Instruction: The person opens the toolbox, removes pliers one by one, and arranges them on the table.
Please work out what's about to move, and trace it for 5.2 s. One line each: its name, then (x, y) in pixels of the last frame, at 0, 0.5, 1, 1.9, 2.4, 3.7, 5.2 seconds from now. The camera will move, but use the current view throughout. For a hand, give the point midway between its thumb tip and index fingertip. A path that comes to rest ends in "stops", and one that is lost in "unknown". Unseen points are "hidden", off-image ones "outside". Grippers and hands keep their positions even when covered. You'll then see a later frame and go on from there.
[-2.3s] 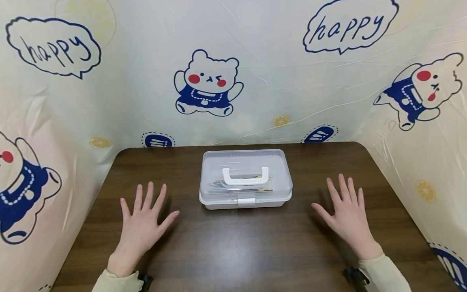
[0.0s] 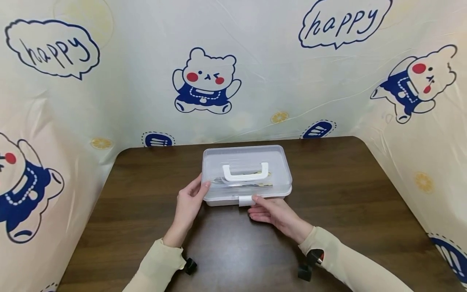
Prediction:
left hand: (200, 178) (200, 178) (199, 178) (199, 187) (198, 189) (195, 183) (194, 151)
right hand: (246, 202) (246, 211) (246, 214) (280, 204) (280, 185) (287, 178) (289, 147)

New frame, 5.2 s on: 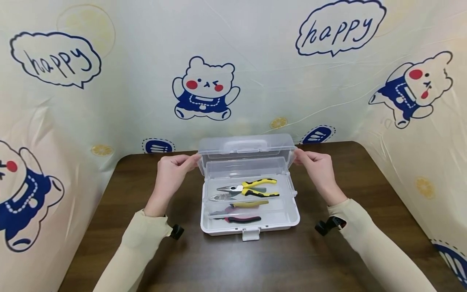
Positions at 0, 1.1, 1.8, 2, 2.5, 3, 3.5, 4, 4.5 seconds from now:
left hand: (193, 157) (196, 155) (198, 160) (199, 161) (199, 163) (196, 173) (195, 198) (198, 214) (198, 213)
right hand: (288, 153) (282, 149) (276, 156) (276, 159) (276, 161) (279, 162) (285, 166) (280, 163) (256, 152)

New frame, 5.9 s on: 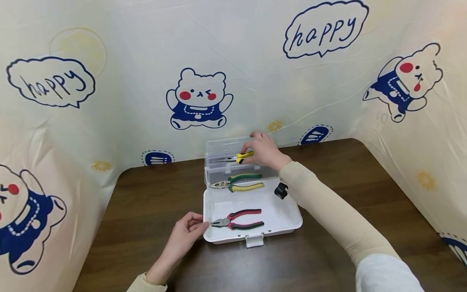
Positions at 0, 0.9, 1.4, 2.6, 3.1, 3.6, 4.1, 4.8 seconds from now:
yellow and black needle-nose pliers: (242, 157) (243, 149) (255, 147) (315, 171) (344, 173) (360, 179) stops
right hand: (236, 159) (236, 150) (248, 148) (310, 174) (339, 175) (358, 180) stops

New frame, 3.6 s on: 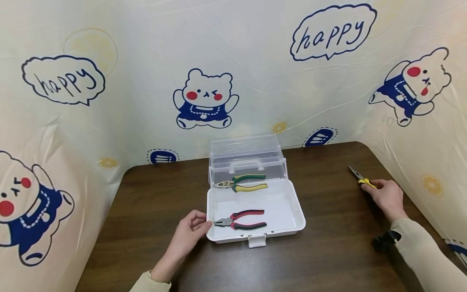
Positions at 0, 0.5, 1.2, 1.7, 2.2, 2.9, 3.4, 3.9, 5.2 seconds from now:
right hand: (362, 184) (363, 183) (363, 181) (340, 170) (308, 164) (266, 175) (248, 181) (241, 183) (248, 181)

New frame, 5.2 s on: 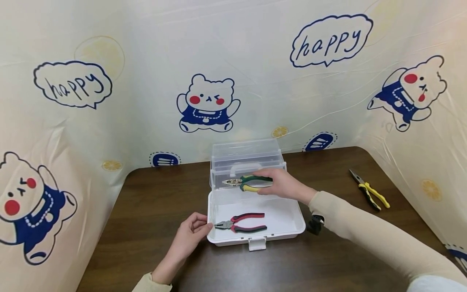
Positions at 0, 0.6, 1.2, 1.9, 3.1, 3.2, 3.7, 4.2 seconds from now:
green and yellow pliers: (248, 183) (270, 178) (304, 181) (332, 185) (340, 188) stops
right hand: (248, 184) (271, 180) (304, 183) (331, 189) (339, 194) (339, 193) (340, 194) (343, 192)

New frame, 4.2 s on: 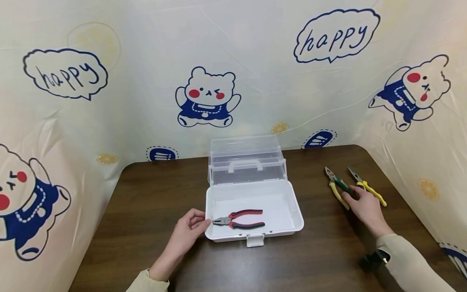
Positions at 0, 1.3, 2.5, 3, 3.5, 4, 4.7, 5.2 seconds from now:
red and black pliers: (238, 219) (238, 219) (238, 219) (238, 219) (238, 220) (239, 220) (242, 218) (251, 211)
right hand: (341, 190) (283, 195) (246, 219) (240, 220) (239, 221) (240, 221) (245, 222) (256, 216)

